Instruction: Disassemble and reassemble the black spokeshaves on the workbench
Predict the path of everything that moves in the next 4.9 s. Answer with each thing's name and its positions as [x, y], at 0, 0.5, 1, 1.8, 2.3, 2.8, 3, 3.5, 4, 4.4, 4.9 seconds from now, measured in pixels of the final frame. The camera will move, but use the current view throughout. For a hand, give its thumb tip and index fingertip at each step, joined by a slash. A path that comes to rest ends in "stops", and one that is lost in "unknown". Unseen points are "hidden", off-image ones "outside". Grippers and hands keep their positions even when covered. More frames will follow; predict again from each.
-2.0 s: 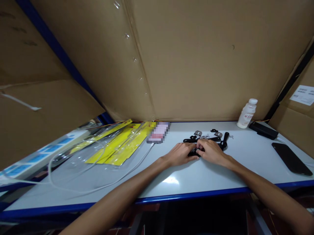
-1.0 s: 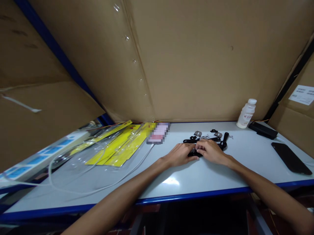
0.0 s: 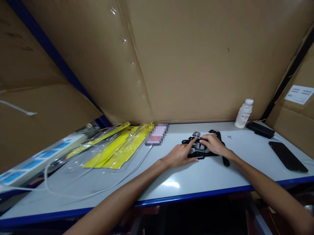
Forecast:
black spokeshave body: [222, 144] [222, 144] [222, 147] [203, 152] [198, 148] [202, 149] [198, 156] stops
black spokeshave body: [197, 155] [199, 154] [200, 148] [191, 145] [187, 148] [194, 148] stops
slotted silver spokeshave blade: [217, 135] [217, 135] [217, 135] [217, 135] [217, 135] [217, 135] [217, 135] [217, 135] [219, 137] [224, 133] [199, 151]
left hand: [196, 159]/[197, 139] [197, 159]/[203, 147] [195, 152]/[201, 145] [191, 147]/[194, 137] [200, 157]/[194, 155] [199, 161]/[200, 160] [197, 159]/[196, 156] [195, 159]/[193, 155] [190, 157]/[197, 153] [187, 157]/[189, 158] [186, 158]/[188, 159]
right hand: [200, 141]/[201, 145] [218, 127]/[217, 129] [219, 144]/[223, 146] [204, 149]/[206, 152] [202, 141]/[203, 146] [198, 142]/[199, 146] [198, 152]/[198, 153] [220, 132]/[220, 131] [217, 136]/[218, 135] [221, 131]/[223, 132] [199, 150]/[201, 150]

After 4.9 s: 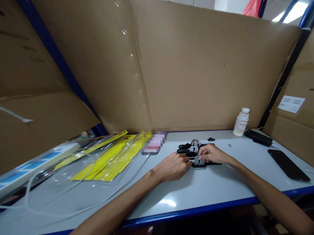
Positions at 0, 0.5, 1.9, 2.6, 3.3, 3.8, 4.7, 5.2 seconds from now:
small black spokeshave cap: [211, 139] [211, 139] [211, 139] [211, 139] [212, 140] [210, 140] [199, 163] [199, 163]
right hand: [198, 159]/[200, 159] [199, 161]/[198, 162] [232, 130]/[230, 131] [222, 138]/[220, 137] [211, 140]/[212, 137] [210, 138]/[210, 139] [199, 160]/[199, 162] [211, 137]/[210, 140]

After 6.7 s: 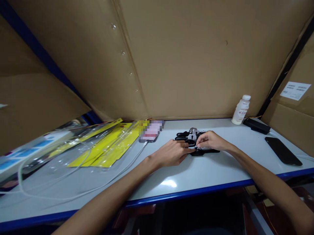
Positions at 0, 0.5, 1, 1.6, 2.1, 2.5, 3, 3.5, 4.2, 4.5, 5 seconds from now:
left hand: [186, 153]/[195, 152] [185, 152]/[191, 154] [185, 151]/[186, 155] [186, 152]/[186, 155] [186, 152]/[186, 155] [186, 152]/[185, 156] [186, 153]/[188, 153] stops
right hand: [198, 147]/[198, 148] [197, 147]/[196, 149] [197, 144]/[198, 147] [197, 145]/[197, 147] [197, 145]/[198, 149] [194, 143]/[196, 145] [197, 145]/[197, 147] [198, 143]/[203, 149] [196, 143]/[202, 150] [196, 142]/[202, 150] [195, 140]/[197, 147]

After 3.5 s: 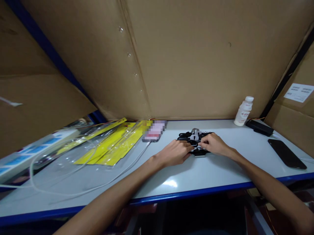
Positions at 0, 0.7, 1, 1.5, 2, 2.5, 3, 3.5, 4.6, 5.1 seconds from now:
right hand: [200, 144]/[206, 150] [199, 144]/[204, 151] [198, 143]/[204, 151] [197, 141]/[200, 148] [199, 144]/[205, 151] [199, 142]/[204, 150] [198, 144]/[204, 151] [200, 138]/[203, 147] [211, 153]/[207, 153] [207, 157]/[205, 155]

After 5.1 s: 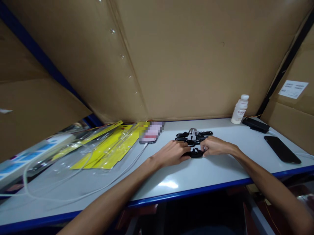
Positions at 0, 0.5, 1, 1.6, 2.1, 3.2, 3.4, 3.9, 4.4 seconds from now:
black spokeshave body: [196, 154] [197, 154] [197, 154] [195, 161] stops
small black spokeshave cap: [196, 153] [197, 153] [197, 153] [195, 160] stops
small silver thumbscrew: [196, 150] [196, 151] [196, 151] [194, 157] stops
left hand: [188, 156]/[187, 155] [192, 153]/[193, 147] [190, 156]/[193, 146] [187, 166]/[191, 155] [189, 166]/[192, 154] [188, 167]/[190, 159] stops
right hand: [205, 156]/[203, 154] [207, 158]/[202, 153] [210, 153]/[205, 145] [207, 164]/[202, 154] [208, 163]/[204, 155] [204, 166]/[198, 157] [204, 166]/[199, 156] [202, 163]/[192, 158] [203, 163]/[197, 155]

